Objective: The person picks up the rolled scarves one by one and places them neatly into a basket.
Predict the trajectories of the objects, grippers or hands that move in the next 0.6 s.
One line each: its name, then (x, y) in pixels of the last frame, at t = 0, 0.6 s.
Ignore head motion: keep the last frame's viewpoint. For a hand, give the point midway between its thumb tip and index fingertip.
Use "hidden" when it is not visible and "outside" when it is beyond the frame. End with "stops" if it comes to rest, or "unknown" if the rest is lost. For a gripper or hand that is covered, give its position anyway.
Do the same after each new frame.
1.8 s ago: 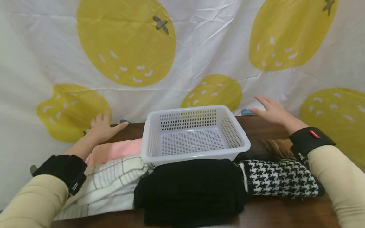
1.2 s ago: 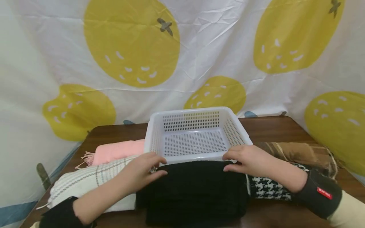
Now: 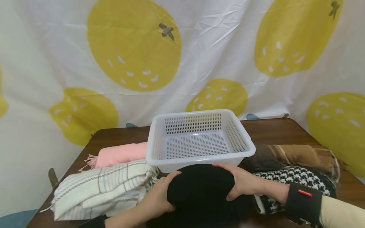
right hand: (214, 175) (219, 169)

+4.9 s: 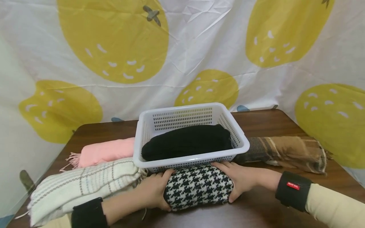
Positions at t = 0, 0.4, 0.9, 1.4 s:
black and white houndstooth scarf: (198, 187) (199, 187) (198, 185) (202, 173)
left hand: (171, 185) (171, 182) (171, 183) (170, 175)
right hand: (214, 176) (214, 175) (215, 174) (221, 164)

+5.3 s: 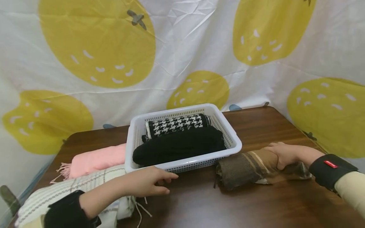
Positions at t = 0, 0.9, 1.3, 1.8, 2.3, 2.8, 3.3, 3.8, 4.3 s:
brown plaid scarf: (248, 161) (201, 188) (195, 189) (194, 189) (194, 187) (199, 180) (184, 123) (180, 115) (178, 123)
left hand: (172, 180) (170, 181) (162, 186) (159, 187) (161, 188) (160, 182) (147, 131) (150, 118) (151, 129)

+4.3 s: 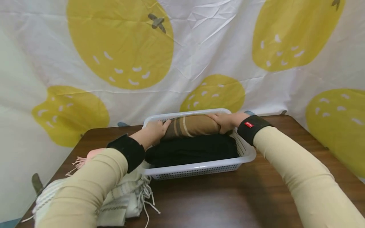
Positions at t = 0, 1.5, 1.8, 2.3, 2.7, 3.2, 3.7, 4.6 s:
white plaid scarf: (113, 200) (113, 200) (98, 198) (105, 196) (111, 203) (134, 206) (170, 208) (201, 203)
left hand: (163, 130) (115, 164) (111, 177) (110, 186) (111, 195) (139, 199) (174, 194) (197, 189)
right hand: (209, 122) (228, 154) (230, 176) (233, 184) (231, 180) (224, 181) (211, 179) (212, 188)

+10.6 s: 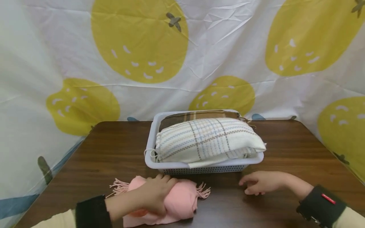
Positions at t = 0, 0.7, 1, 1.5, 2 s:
pink fringed scarf: (162, 199) (204, 198) (205, 197) (205, 197) hidden
left hand: (168, 191) (204, 188) (193, 189) (183, 188) unknown
right hand: (235, 182) (211, 188) (213, 189) (216, 188) unknown

